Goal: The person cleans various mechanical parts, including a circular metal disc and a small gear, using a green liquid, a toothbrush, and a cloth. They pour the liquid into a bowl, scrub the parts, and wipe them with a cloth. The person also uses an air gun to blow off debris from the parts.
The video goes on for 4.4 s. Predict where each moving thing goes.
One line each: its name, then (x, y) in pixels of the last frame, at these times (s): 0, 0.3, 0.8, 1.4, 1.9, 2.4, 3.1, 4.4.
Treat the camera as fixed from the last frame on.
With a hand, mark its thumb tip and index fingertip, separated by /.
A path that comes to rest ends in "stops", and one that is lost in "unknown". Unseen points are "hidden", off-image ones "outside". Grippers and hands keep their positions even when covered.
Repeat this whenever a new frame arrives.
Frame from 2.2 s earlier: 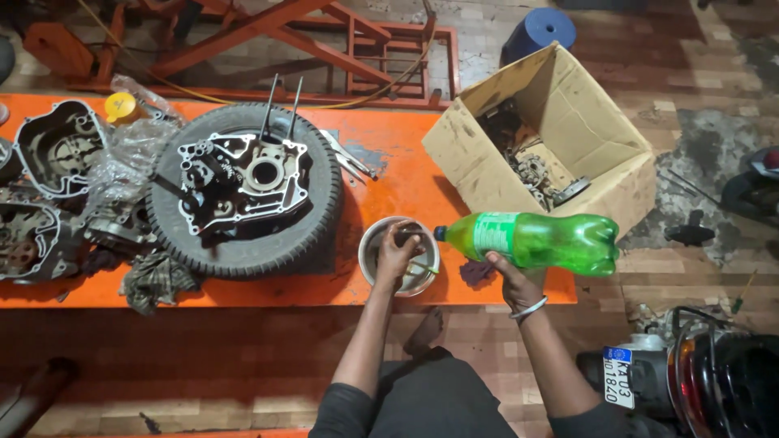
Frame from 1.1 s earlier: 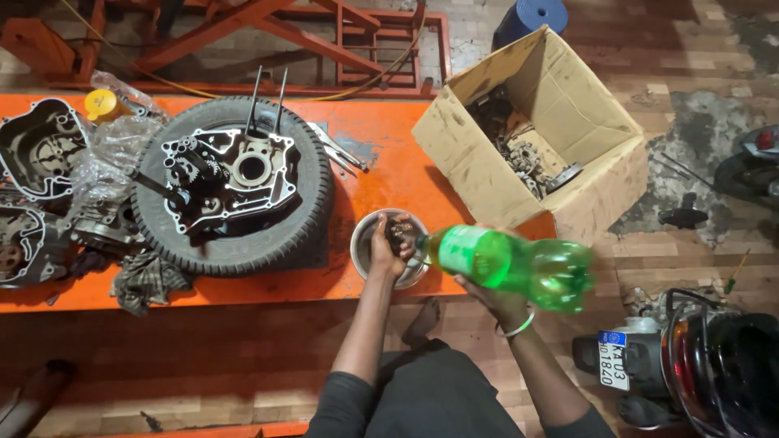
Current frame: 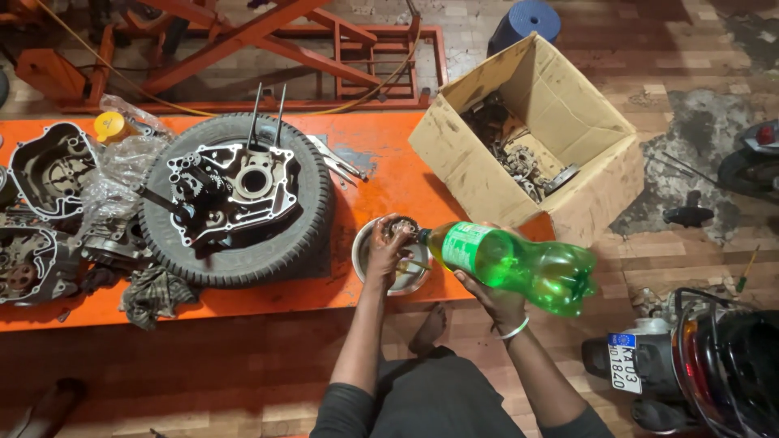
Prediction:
green plastic bottle: (509, 263) (490, 268) (487, 262) (490, 260) (460, 252) (461, 244) (452, 224) (452, 224)
small black gear assembly: (400, 231) (400, 238) (405, 238) (395, 237) (389, 236) (391, 238) (406, 233) (357, 258)
left hand: (406, 229)/(397, 216) (409, 232)/(408, 230) (407, 230)/(415, 230) (409, 230)/(401, 230) (404, 232)/(395, 229) (380, 225)/(388, 221) (389, 229)/(395, 223) (333, 245)/(355, 233)
right hand: (456, 273)/(499, 227) (442, 285)/(456, 255) (439, 282)/(450, 260) (448, 276)/(467, 249) (479, 248)/(457, 245) (477, 224)/(443, 235) (413, 242)/(414, 225) (371, 255)/(380, 240)

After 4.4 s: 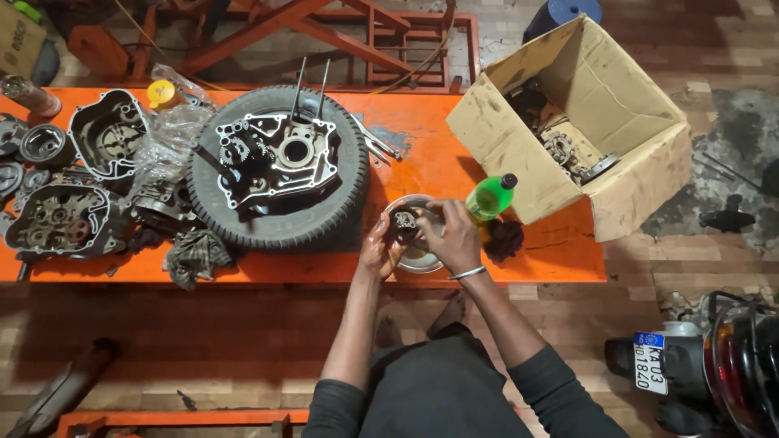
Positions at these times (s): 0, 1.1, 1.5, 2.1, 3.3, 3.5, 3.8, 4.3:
small black gear assembly: (405, 224) (419, 222) (422, 223) (407, 220) (427, 212) (430, 208) (439, 200) (440, 205)
left hand: (382, 212)/(402, 202) (399, 217)/(412, 206) (398, 218)/(412, 207) (379, 211)/(406, 201) (406, 203)/(420, 196) (411, 199)/(426, 190) (421, 192)/(431, 181) (447, 213)/(417, 181)
right hand: (421, 220)/(432, 206) (413, 232)/(428, 212) (416, 232)/(430, 211) (436, 212)/(447, 199) (418, 221)/(425, 204) (422, 215)/(428, 197) (435, 206)/(439, 188) (454, 210)/(445, 202)

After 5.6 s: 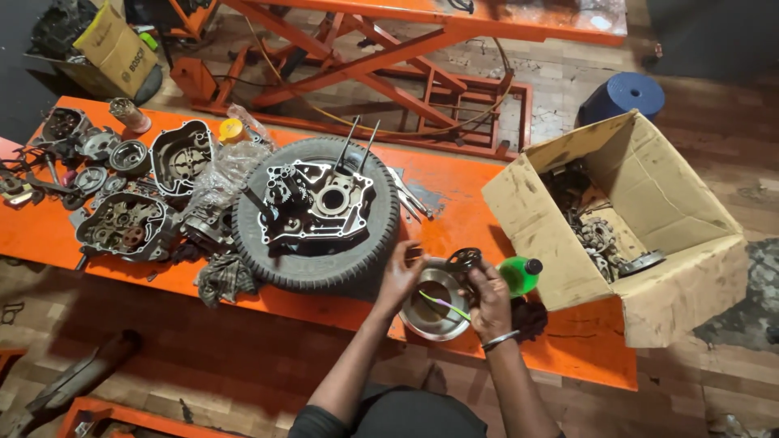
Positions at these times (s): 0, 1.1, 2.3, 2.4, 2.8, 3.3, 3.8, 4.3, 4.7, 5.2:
small black gear assembly: (464, 262) (466, 257) (476, 258) (472, 259) (474, 259) (464, 262) (452, 268) stops
left hand: (431, 257)/(419, 241) (471, 266)/(453, 226) (435, 262)/(427, 235) (419, 252)/(412, 237) (426, 260)/(410, 237) (442, 265)/(431, 243) (438, 263)/(437, 252) (443, 260)/(439, 246) (442, 264)/(436, 252) (443, 259)/(447, 249)
right hand: (474, 271)/(471, 259) (478, 270)/(475, 255) (488, 268)/(484, 257) (483, 269)/(479, 258) (483, 269)/(480, 257) (472, 272)/(472, 259) (460, 276)/(463, 261) (455, 280)/(459, 265) (463, 277)/(466, 262) (454, 282)/(457, 266)

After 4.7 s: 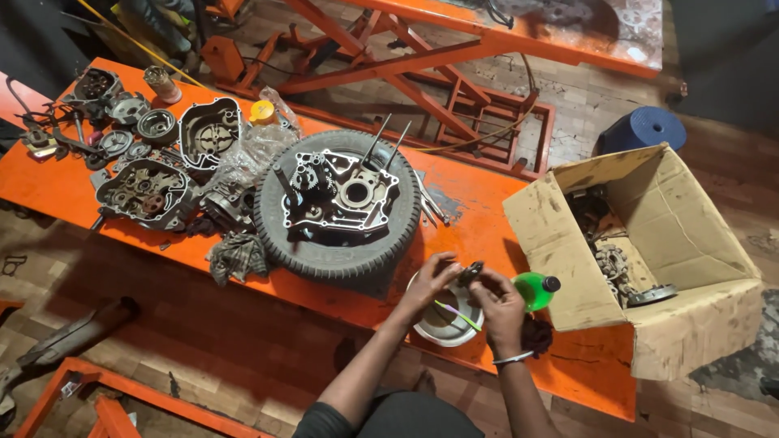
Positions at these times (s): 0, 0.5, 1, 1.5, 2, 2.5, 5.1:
small black gear assembly: (469, 274) (464, 277) (481, 265) (486, 265) (473, 280) (470, 265) (470, 276)
left hand: (456, 269)/(450, 257) (458, 265)/(460, 255) (470, 272)/(470, 258) (473, 272)/(471, 250) (432, 246)/(441, 245) (446, 249)/(452, 247) (455, 269)/(477, 260)
right hand: (476, 285)/(480, 270) (466, 289)/(471, 273) (490, 279)/(487, 265) (502, 276)/(492, 263) (462, 288)/(467, 272) (477, 276)/(479, 259) unknown

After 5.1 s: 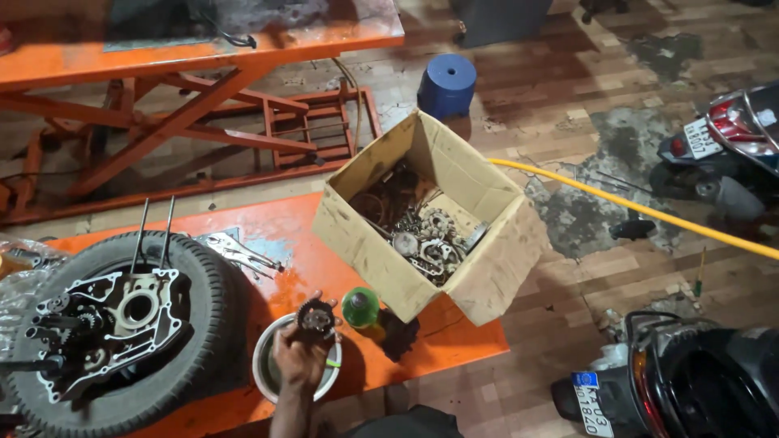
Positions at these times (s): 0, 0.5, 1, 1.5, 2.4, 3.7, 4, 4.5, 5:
small black gear assembly: (315, 320) (319, 316) (291, 343) (306, 348) outside outside outside outside outside
blue air gun with yellow hose: hidden hidden hidden (441, 394) outside outside outside outside outside
left hand: (294, 325)/(317, 299) (297, 320)/(326, 291) (265, 347)/(292, 317) (286, 344)/(313, 325) outside outside/(193, 433) outside/(196, 431) outside/(216, 425) outside/(211, 414)

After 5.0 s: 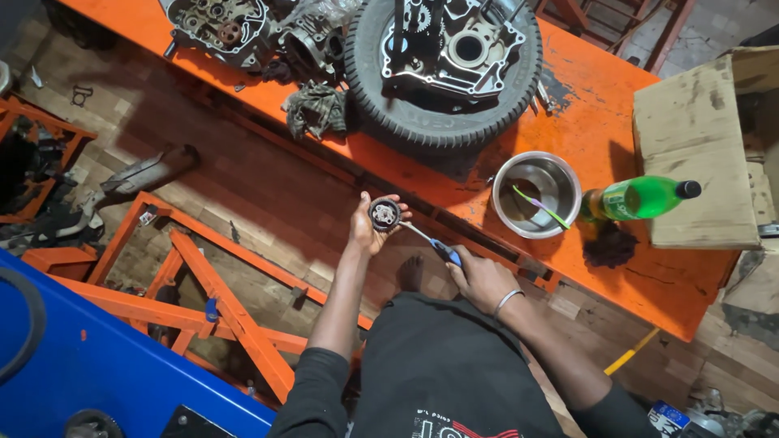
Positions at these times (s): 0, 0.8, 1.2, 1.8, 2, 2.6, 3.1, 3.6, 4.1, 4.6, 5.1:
small black gear assembly: (383, 215) (385, 214) (384, 214) (385, 214) (388, 214) (381, 222) (384, 230) stops
blue air gun with yellow hose: (446, 251) (423, 248) (436, 249) (435, 245) (439, 239) (436, 247) (443, 245) (440, 253) (446, 254) (448, 247) (435, 258)
left hand: (360, 192)/(395, 198) (360, 191)/(397, 198) (366, 192)/(394, 198) (370, 190)/(397, 196) (375, 190)/(389, 194) (383, 196)/(389, 207) (383, 201)/(410, 204) (380, 202)/(409, 201) (381, 202)/(411, 201) (386, 202)/(424, 208) (384, 198)/(425, 204)
right hand: (451, 266)/(456, 256) (427, 262)/(430, 249) (440, 260)/(445, 249) (440, 258)/(446, 248) (442, 255)/(449, 244) (441, 262)/(445, 254) (445, 259)/(451, 254) (445, 266)/(450, 256) (448, 271)/(454, 262) (451, 261)/(456, 253) (442, 274)/(447, 265)

